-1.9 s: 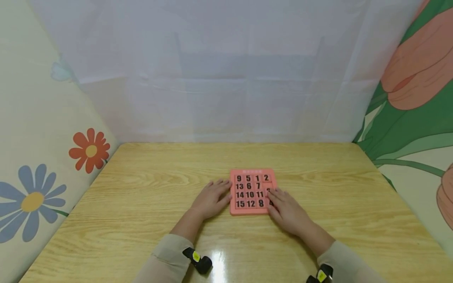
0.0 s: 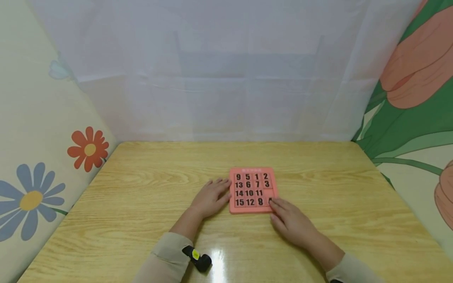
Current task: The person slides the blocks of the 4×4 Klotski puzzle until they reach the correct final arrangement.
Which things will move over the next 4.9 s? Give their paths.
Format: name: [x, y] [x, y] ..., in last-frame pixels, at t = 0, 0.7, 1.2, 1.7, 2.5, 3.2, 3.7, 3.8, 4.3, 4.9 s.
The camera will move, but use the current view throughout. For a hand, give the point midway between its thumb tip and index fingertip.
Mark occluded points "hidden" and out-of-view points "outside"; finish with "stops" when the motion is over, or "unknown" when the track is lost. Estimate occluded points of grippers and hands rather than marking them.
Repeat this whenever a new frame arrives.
pink number 8 tile: [260, 202] [260, 202] [260, 202] [260, 202] [264, 202] [270, 202] stops
right hand: [255, 208] [253, 204] [252, 200] [247, 204] [244, 208] [251, 208] [247, 208] [243, 208] [232, 209] [237, 208]

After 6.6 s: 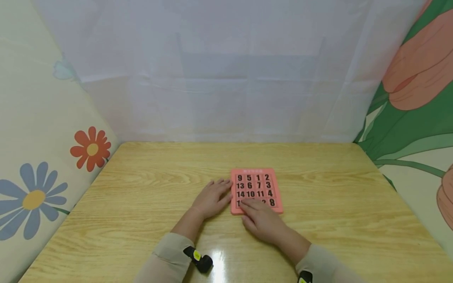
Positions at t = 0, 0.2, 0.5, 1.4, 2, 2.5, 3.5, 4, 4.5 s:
pink number 15 tile: [241, 204] [242, 203] [245, 203] [251, 203] hidden hidden hidden hidden hidden
pink number 14 tile: [241, 194] [241, 194] [241, 194] [241, 194] [241, 194] [241, 194] [241, 200] stops
right hand: [226, 209] [226, 209] [229, 209] [236, 209] [231, 204] [225, 198] [226, 204] stops

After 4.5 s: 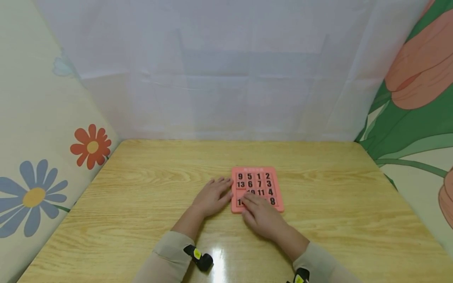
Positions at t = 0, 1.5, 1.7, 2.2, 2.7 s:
right hand: [228, 203] [225, 193] stops

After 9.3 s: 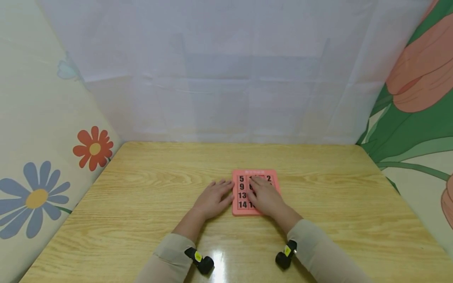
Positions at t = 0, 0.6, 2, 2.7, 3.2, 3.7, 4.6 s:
pink number 2 tile: [269, 178] [268, 178] [262, 178] stops

